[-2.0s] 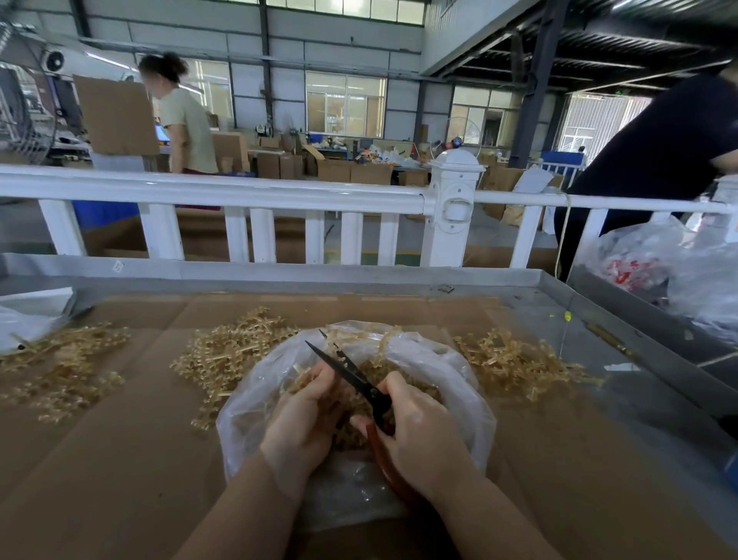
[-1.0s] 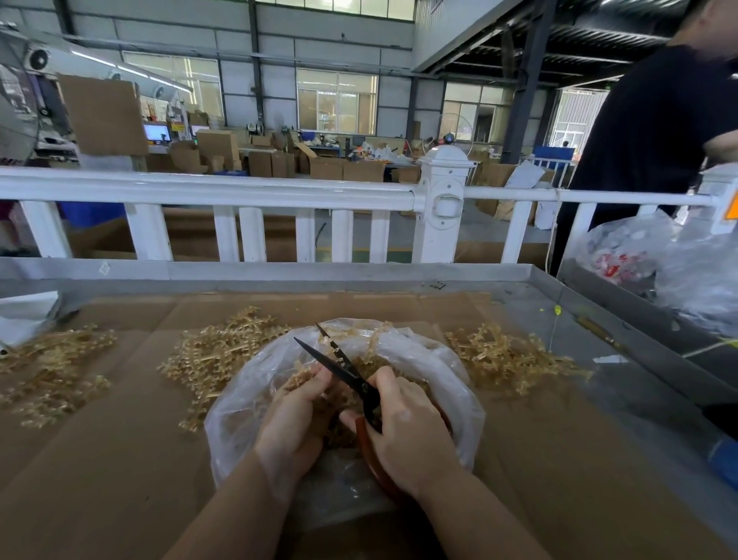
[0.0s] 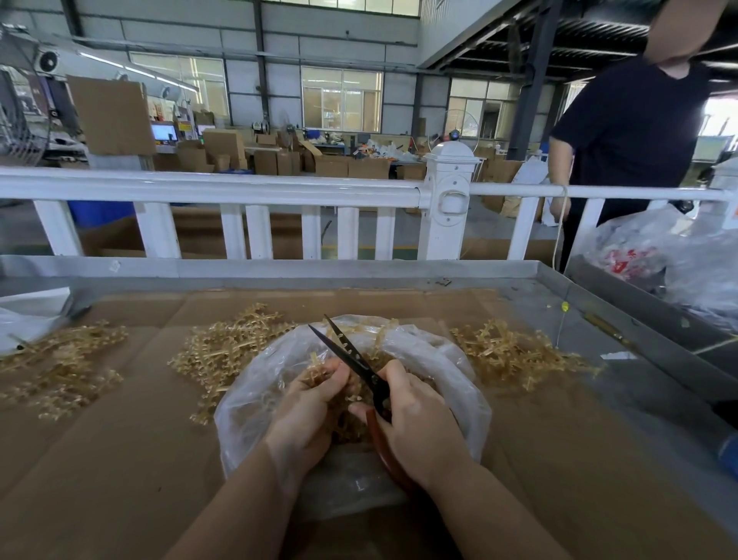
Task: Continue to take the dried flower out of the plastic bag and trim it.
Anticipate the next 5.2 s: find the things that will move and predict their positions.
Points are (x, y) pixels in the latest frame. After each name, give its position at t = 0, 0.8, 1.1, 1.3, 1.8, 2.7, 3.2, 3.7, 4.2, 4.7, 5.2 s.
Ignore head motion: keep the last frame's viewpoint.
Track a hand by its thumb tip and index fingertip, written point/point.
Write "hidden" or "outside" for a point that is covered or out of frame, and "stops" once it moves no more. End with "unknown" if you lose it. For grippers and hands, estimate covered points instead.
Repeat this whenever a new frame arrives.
red-handled scissors: (379, 388) (377, 391) (377, 390) (377, 390) (388, 380) (384, 387) (388, 384) (391, 385) (397, 380) (395, 381) (391, 384)
left hand: (353, 370)/(364, 366) (347, 369)/(358, 368) (347, 368)/(359, 369) (348, 368)/(357, 370) (332, 361)/(348, 364) (338, 374)/(341, 359) (334, 369)/(336, 358) (341, 378)/(340, 358) (360, 398)/(360, 371) (362, 396)/(362, 380) (334, 381)/(333, 366)
right hand: (347, 403)/(371, 385) (345, 405)/(371, 391) (344, 405)/(370, 388) (346, 405)/(372, 387) (354, 392)/(378, 378) (370, 404)/(377, 380) (368, 404)/(379, 375) (365, 400)/(383, 370) (379, 395)/(391, 369) (380, 393)/(391, 372) (370, 399)/(384, 371)

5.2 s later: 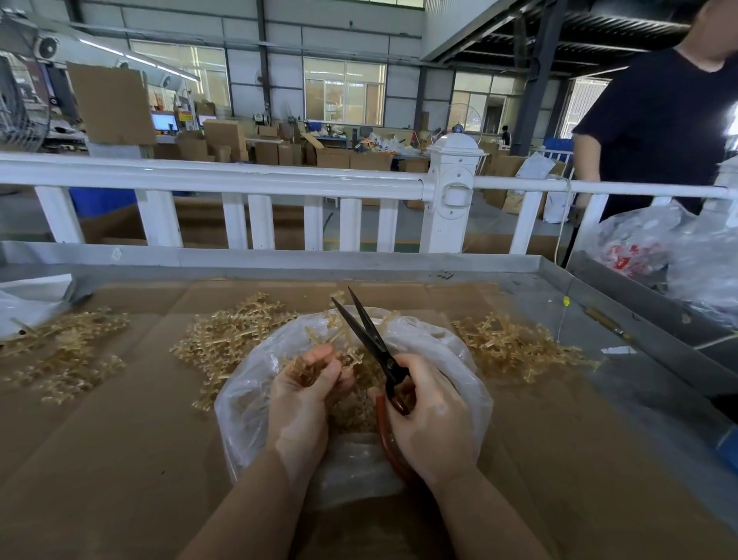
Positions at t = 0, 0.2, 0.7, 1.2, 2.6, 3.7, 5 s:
red-handled scissors: (394, 373) (381, 381) (392, 374) (381, 381) (375, 385) stops
golden dried flower sprigs: (329, 360) (326, 358) (326, 359) (332, 357) (316, 348) (316, 351) (322, 349)
left hand: (337, 369)/(336, 354) (338, 362)/(338, 349) (347, 366)/(346, 351) (346, 366)/(352, 349) (322, 360)/(325, 341) (329, 360)/(328, 342) (334, 365)/(334, 344)
right hand: (373, 387)/(388, 360) (357, 400)/(372, 364) (374, 390)/(385, 360) (370, 403)/(377, 362) (346, 415)/(366, 370) stops

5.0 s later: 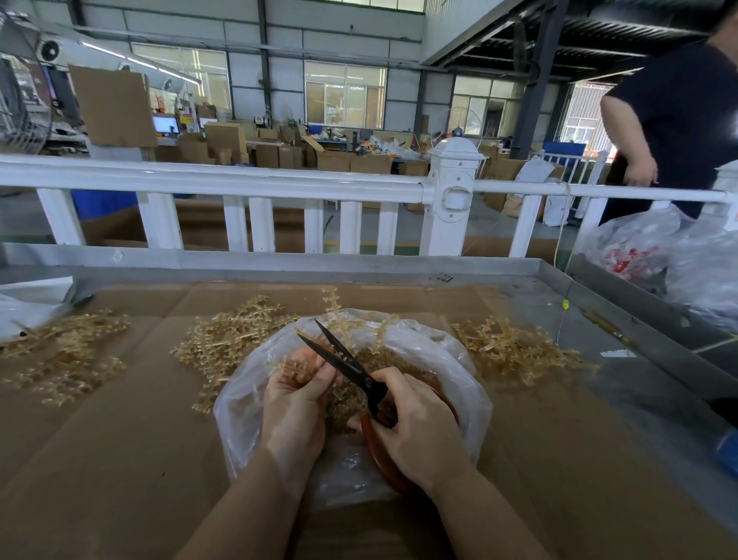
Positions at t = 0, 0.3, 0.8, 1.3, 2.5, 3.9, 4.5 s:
golden dried flower sprigs: (322, 352) (324, 352) (328, 357) (322, 358) (320, 365) (325, 374) (332, 379)
left hand: (333, 368)/(334, 347) (334, 368)/(331, 347) (340, 371)/(334, 348) (340, 367)/(323, 351) (333, 365)/(333, 361) (329, 359)/(341, 354) (336, 366)/(341, 374)

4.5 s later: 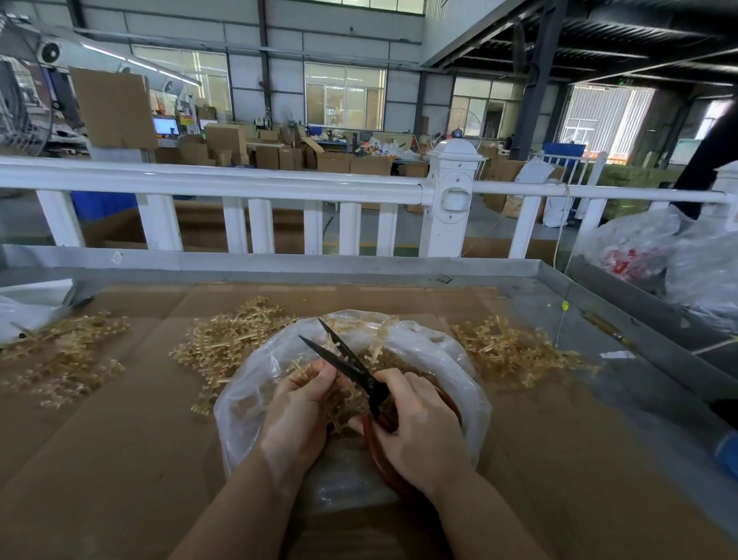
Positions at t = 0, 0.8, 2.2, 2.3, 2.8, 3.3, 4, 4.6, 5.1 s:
red-handled scissors: (378, 391) (376, 390) (386, 383) (386, 383) (387, 383) (393, 378) (391, 380) (389, 381) (379, 387)
golden dried flower sprigs: (331, 381) (332, 381) (339, 365) (338, 365) (345, 350) (350, 356) (337, 356) (336, 342) (318, 339)
left hand: (335, 368)/(340, 376) (342, 366)/(347, 378) (339, 369)/(339, 359) (339, 368)/(339, 361) (333, 369)/(328, 342) (339, 367)/(347, 352) (322, 362)/(325, 356) (334, 373)/(333, 343) (324, 365)/(318, 339)
right hand: (347, 413)/(369, 379) (347, 407)/(368, 376) (360, 407)/(379, 372) (359, 407)/(379, 371) (359, 406)/(381, 374) (368, 401)/(387, 367) (364, 402)/(386, 370) (362, 407)/(383, 372) (348, 415)/(370, 375)

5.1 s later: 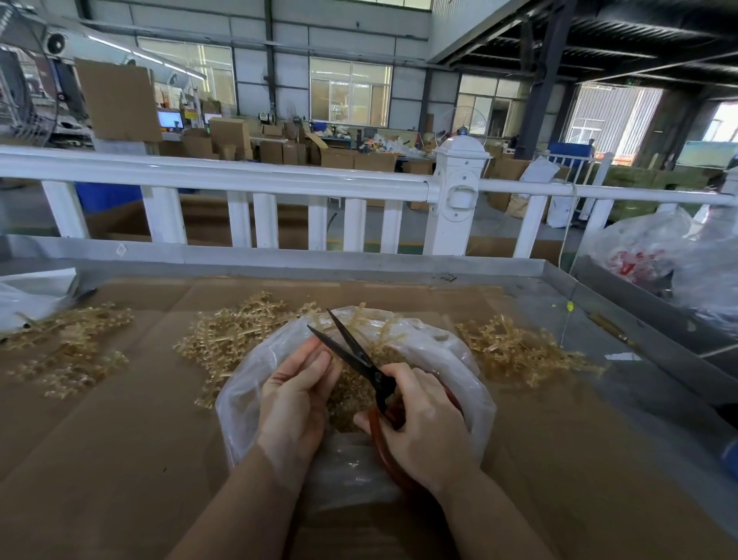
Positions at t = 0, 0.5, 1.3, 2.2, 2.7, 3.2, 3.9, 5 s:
golden dried flower sprigs: (323, 335) (321, 337) (331, 348) (344, 352) (345, 355) (345, 355) (346, 359) (351, 362)
left hand: (329, 362)/(323, 336) (330, 364)/(324, 330) (337, 370)/(330, 345) (354, 372)/(346, 345) (354, 373)/(346, 346) (353, 377)/(347, 347) (353, 380)/(346, 352) (350, 385)/(341, 353)
right hand: (353, 412)/(375, 372) (350, 415)/(370, 372) (349, 412)/(371, 374) (349, 408)/(376, 391) (352, 406)/(380, 392) (351, 405)/(381, 394) (354, 404)/(381, 391) (354, 403)/(379, 385)

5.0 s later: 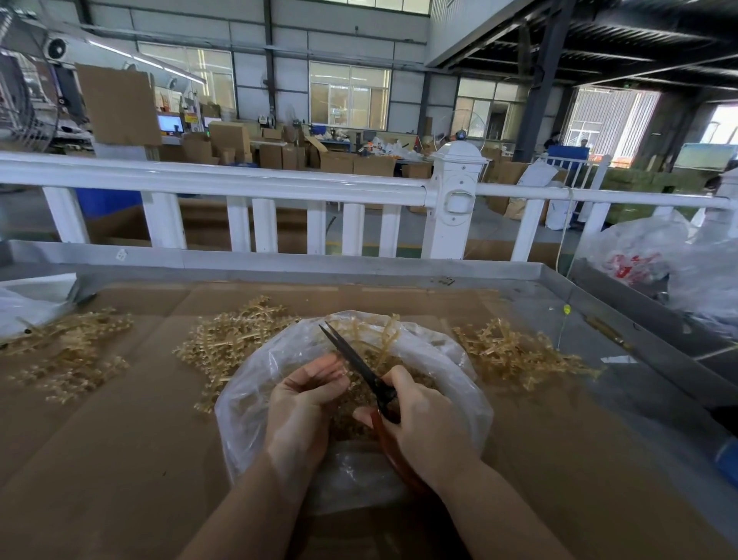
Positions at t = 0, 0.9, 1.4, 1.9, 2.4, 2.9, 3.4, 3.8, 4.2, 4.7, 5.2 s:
golden dried flower sprigs: (348, 366) (328, 357) (335, 359) (329, 350) (344, 365) (350, 377) stops
left hand: (347, 389)/(339, 358) (336, 379)/(331, 350) (340, 379)/(336, 351) (338, 383)/(327, 353) (342, 386)/(338, 352) (349, 393)/(349, 361) (330, 360)/(339, 360) (334, 362)/(350, 358) (337, 366)/(342, 362) stops
right hand: (351, 407)/(376, 389) (351, 424)/(370, 396) (348, 421)/(373, 401) (355, 403)/(380, 391) (352, 421)/(370, 395) (357, 402)/(379, 387) (352, 416)/(375, 396) (353, 417)/(374, 393) (354, 416)/(375, 394) (347, 408)/(368, 383) (357, 399)/(366, 383)

